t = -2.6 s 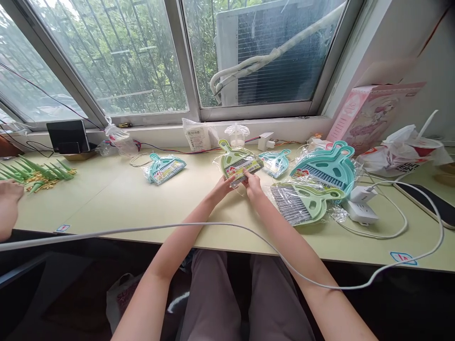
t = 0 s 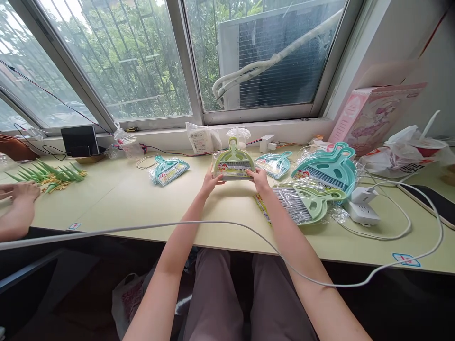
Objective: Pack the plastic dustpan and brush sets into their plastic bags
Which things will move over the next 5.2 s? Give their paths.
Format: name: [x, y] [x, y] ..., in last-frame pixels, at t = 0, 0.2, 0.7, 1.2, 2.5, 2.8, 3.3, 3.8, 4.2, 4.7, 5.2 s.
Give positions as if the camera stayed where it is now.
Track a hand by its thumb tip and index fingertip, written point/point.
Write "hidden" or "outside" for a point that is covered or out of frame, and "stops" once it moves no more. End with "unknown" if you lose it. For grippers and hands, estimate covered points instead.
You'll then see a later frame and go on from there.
small green dustpan and brush set in bag: [233, 163] [231, 162] [218, 163] [171, 172] stops
small teal dustpan: [274, 165] [274, 165] [274, 165] [274, 163] [212, 179] [214, 173] [218, 169] [220, 166] [224, 173] [230, 167] [218, 169]
small teal brush: [274, 166] [274, 166] [274, 166] [274, 164] [212, 180] [214, 174] [218, 170] [220, 167] [223, 174] [230, 167] [219, 170]
colorful paper label card: [269, 170] [269, 170] [269, 170] hidden [211, 187] [214, 181] [221, 176] [223, 174] [228, 180] [234, 175] [237, 183]
clear plastic bag: [274, 166] [274, 166] [274, 166] [273, 164] [212, 180] [214, 176] [219, 173] [221, 169] [221, 175] [176, 159] [173, 164]
left hand: [227, 175]/[221, 165] [223, 173]/[219, 170] [208, 171]/[204, 171] [164, 181]/[160, 180] [202, 170]/[206, 176] [204, 169]/[206, 169] [204, 165]/[210, 166] [202, 166]/[211, 164] [204, 169]/[210, 169] [172, 168]/[183, 167] [204, 165]/[209, 164]
right hand: [243, 169]/[247, 169] [241, 169]/[244, 168] [240, 171]/[242, 164] [266, 176]/[265, 167] [231, 188]/[223, 191] [232, 186]/[228, 189] [227, 177]/[230, 181] [231, 174]/[233, 170] [230, 177]/[235, 175] [237, 173]/[241, 170] [240, 179]/[242, 172]

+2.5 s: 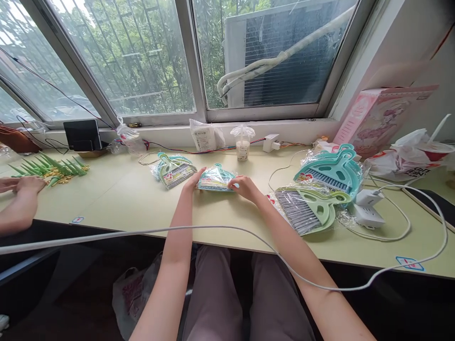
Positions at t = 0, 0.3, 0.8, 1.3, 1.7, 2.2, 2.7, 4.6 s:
small teal dustpan: [216, 177] [218, 171] [223, 167] [225, 164] [228, 171] [235, 165] [222, 167] hidden
small teal brush: [216, 178] [218, 172] [223, 168] [225, 165] [228, 172] [235, 165] [224, 168] [250, 172]
colorful paper label card: [215, 185] [219, 179] [225, 174] [228, 172] [232, 178] [238, 173] [241, 182] [264, 206]
clear plastic bag: [216, 178] [218, 174] [223, 171] [225, 167] [225, 173] [180, 155] [176, 160] [176, 160]
left hand: [206, 168]/[209, 173] [207, 167]/[209, 167] [207, 162]/[214, 164] [205, 163]/[215, 162] [207, 166]/[213, 167] [175, 165]/[186, 164] [208, 162]/[213, 162] unknown
right hand: [234, 186]/[227, 189] [236, 184]/[231, 187] [230, 175]/[233, 179] [234, 172]/[237, 169] [234, 176]/[238, 173] [241, 172]/[245, 169] [244, 177]/[245, 170] [253, 164]/[255, 166]

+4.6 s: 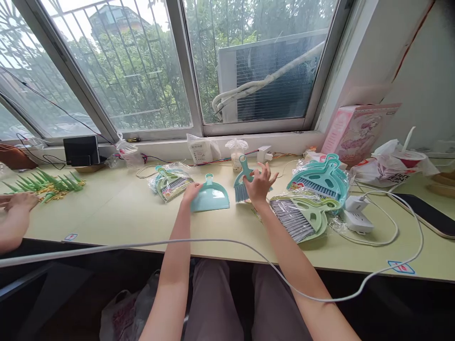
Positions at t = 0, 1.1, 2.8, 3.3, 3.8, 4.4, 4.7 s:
small teal dustpan: hidden [209, 192] [231, 188] [219, 178] [215, 177] [218, 176] [220, 177]
small teal brush: [244, 183] [245, 193] [232, 188] [219, 180] [216, 179] [220, 178] [221, 179]
colorful paper label card: [257, 213] [257, 213] hidden [255, 204] [248, 195] [238, 182] [238, 181]
right hand: [247, 175]/[249, 177] [254, 185]/[252, 186] [238, 178]/[237, 177] [247, 186]/[249, 184] unknown

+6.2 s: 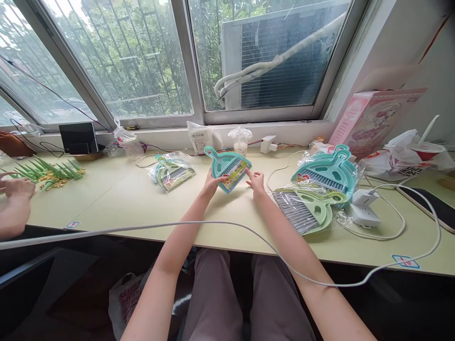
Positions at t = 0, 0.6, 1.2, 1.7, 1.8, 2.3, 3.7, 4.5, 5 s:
small teal dustpan: [228, 168] [236, 166] [237, 169] [234, 167] [232, 170] [228, 179] [235, 167] [228, 168] [219, 172]
small teal brush: [229, 168] [237, 166] [237, 169] [235, 167] [232, 170] [228, 179] [236, 167] [229, 168] [220, 172]
clear plastic bag: [175, 162] [181, 163] [187, 161] [191, 150] [193, 148] [185, 162] [212, 148] [215, 154] [215, 158]
left hand: [228, 177]/[225, 163] [193, 165]/[185, 160] [195, 171]/[188, 162] [190, 159]/[192, 151] [185, 161]/[190, 153] [197, 169]/[174, 160] [216, 176]/[216, 157] [184, 157]/[208, 152] [202, 157]/[216, 155]
right hand: [243, 169]/[248, 172] [242, 172]/[246, 171] [242, 173]/[247, 172] [242, 173]/[245, 172] [240, 174]/[243, 172] [237, 179]/[239, 175] [242, 172]/[245, 170] [236, 173]/[240, 171] [227, 175]/[231, 174]

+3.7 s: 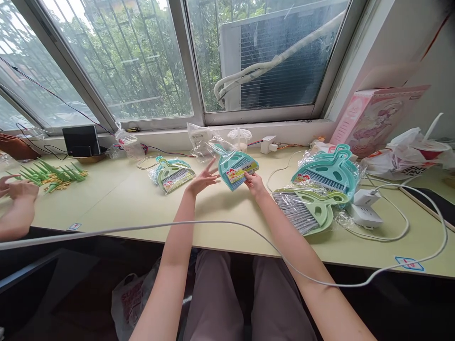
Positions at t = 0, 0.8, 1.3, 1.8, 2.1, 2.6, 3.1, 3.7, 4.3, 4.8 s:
small teal dustpan: [235, 168] [228, 169] [219, 174] [217, 174] [238, 162] [240, 164] [234, 163] [244, 162] [238, 166] [236, 167]
small teal brush: [236, 168] [229, 169] [220, 174] [218, 174] [238, 163] [240, 165] [234, 164] [244, 163] [238, 167] [236, 167]
colorful paper label card: [242, 172] [235, 174] [227, 179] [226, 179] [242, 172] [242, 174] [238, 172] [246, 170] [242, 173] [239, 175]
clear plastic bag: [211, 150] [214, 155] [214, 159] [217, 160] [234, 154] [237, 157] [234, 159] [242, 161] [238, 167] [235, 167]
left hand: [216, 178]/[216, 159] [184, 159]/[207, 154] [202, 159]/[216, 157] [210, 161]/[225, 159] [225, 167]/[229, 159] [236, 177]/[229, 161] [233, 176]/[222, 158] [242, 180]/[236, 165] [237, 176]/[232, 171] [234, 175]/[228, 171]
right hand: [242, 173]/[246, 171] [236, 174]/[240, 172] [227, 176]/[231, 175] [227, 177]/[231, 173] [243, 172]/[247, 170] [255, 170]/[251, 171] [239, 172]/[242, 169] [248, 171]/[253, 168] [242, 175]/[247, 172] [239, 178]/[244, 172]

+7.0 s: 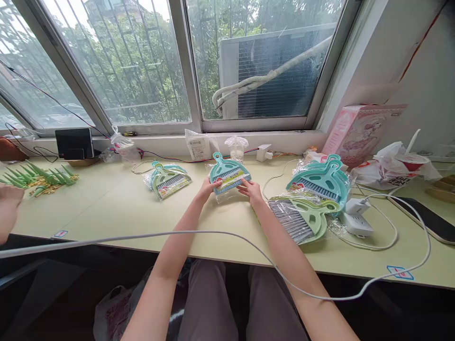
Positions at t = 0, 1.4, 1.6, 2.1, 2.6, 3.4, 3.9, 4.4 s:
small teal dustpan: [228, 175] [218, 177] [222, 178] [229, 177] [232, 173] [232, 168] [229, 171] [202, 176]
small teal brush: [228, 175] [218, 177] [222, 178] [229, 177] [232, 174] [232, 169] [229, 172] [202, 177]
colorful paper label card: [231, 182] [219, 183] [224, 183] [231, 183] [234, 183] [233, 178] [231, 181] [204, 185]
clear plastic bag: [228, 178] [217, 179] [222, 179] [229, 179] [232, 175] [232, 170] [229, 173] [203, 178]
left hand: [225, 182]/[221, 176] [211, 184]/[209, 182] [216, 187]/[213, 186] [224, 191]/[224, 183] [230, 189]/[228, 172] [226, 180]/[219, 169] [224, 181]/[222, 180] [195, 182]/[189, 177]

